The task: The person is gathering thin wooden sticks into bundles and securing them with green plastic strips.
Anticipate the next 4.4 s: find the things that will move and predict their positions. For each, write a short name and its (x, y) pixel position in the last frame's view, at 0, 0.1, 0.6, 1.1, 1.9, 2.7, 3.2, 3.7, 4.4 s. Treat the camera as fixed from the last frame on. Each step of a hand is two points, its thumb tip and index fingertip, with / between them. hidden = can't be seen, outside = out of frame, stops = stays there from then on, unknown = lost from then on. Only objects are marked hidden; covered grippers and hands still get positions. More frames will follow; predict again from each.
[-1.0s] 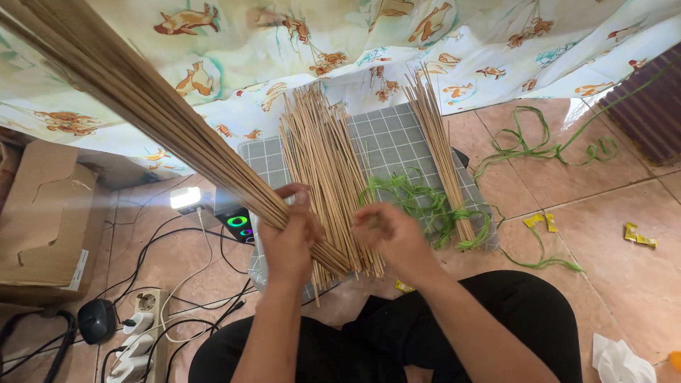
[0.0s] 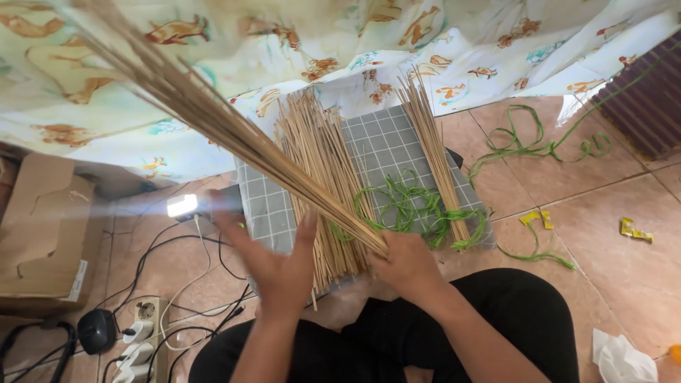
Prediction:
bundle of thin wooden sticks: (239, 144) (246, 169) (175, 280) (255, 353) (244, 337) (156, 319) (168, 310) (183, 348) (189, 337)
green plastic strip: hidden hidden (356, 201) (348, 211) (306, 217) (419, 286) (381, 279) (398, 269) (395, 282)
left hand: (310, 217)/(226, 194) (349, 235)/(296, 180) (331, 279)/(318, 280) (371, 295)/(374, 277) (348, 273)/(372, 246) (348, 281)/(341, 288) (332, 275)/(325, 275) (352, 293)/(343, 281) (375, 314)/(353, 299)
right hand: (375, 255)/(384, 255) (376, 260)/(388, 256) (374, 280)/(373, 248) (380, 244)/(372, 241) (363, 274)/(350, 269) (374, 208)/(361, 204) (418, 305)/(399, 281) (374, 325)/(364, 321) (383, 313)/(386, 316)

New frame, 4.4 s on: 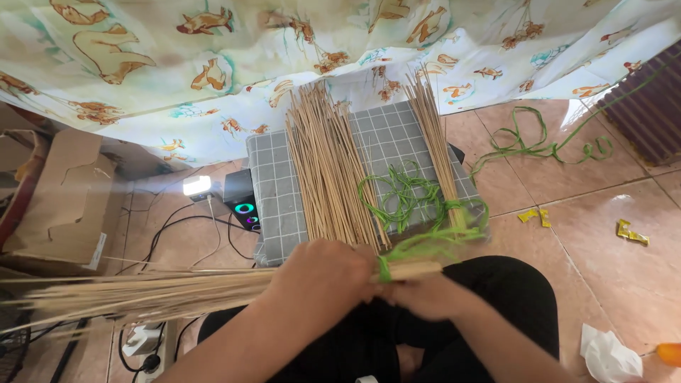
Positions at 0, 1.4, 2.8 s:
bundle of thin wooden sticks: (200, 290) (186, 280) (328, 323)
green plastic strip: (392, 261) (378, 272) (359, 222)
left hand: (370, 286)/(350, 271) (341, 267)/(334, 273) (368, 238)/(356, 217)
right hand: (378, 290)/(382, 294) (417, 318)/(410, 310) (382, 235)/(380, 240)

